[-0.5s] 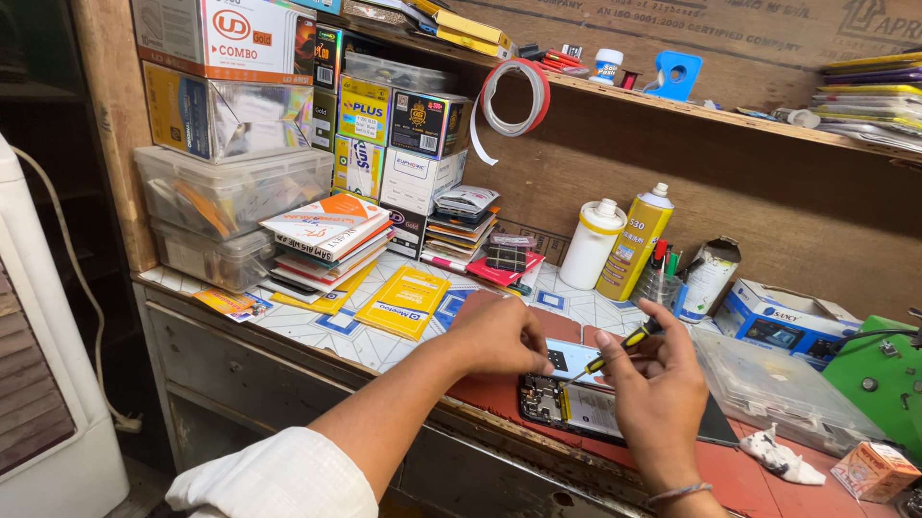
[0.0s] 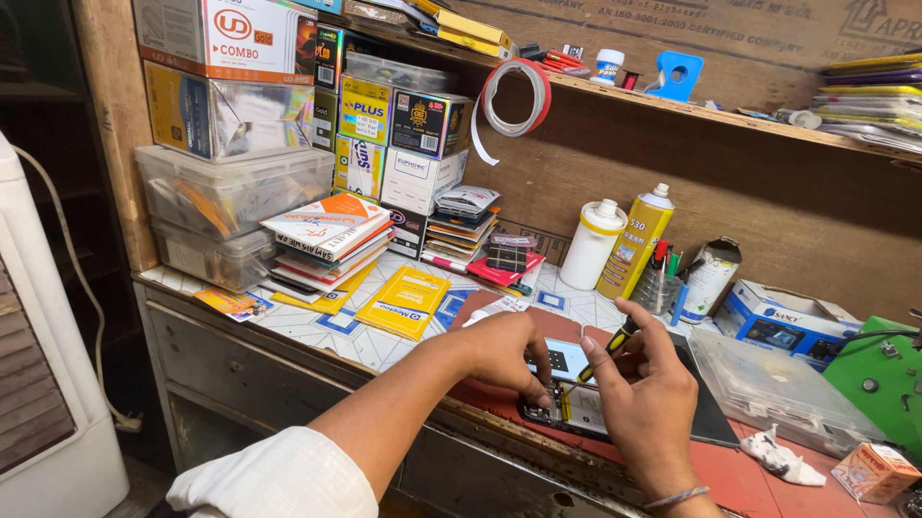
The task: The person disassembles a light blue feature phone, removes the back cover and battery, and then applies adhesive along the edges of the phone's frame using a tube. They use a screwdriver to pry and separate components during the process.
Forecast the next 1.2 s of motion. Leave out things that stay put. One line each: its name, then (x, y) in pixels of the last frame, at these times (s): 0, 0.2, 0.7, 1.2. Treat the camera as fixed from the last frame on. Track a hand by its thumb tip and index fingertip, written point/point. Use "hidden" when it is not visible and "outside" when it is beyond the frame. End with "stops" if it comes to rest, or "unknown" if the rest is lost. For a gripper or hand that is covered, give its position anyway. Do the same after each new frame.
right hand: (587, 344)/(621, 303) (588, 345)/(616, 303) (581, 348)/(606, 305) (576, 348)/(600, 307)

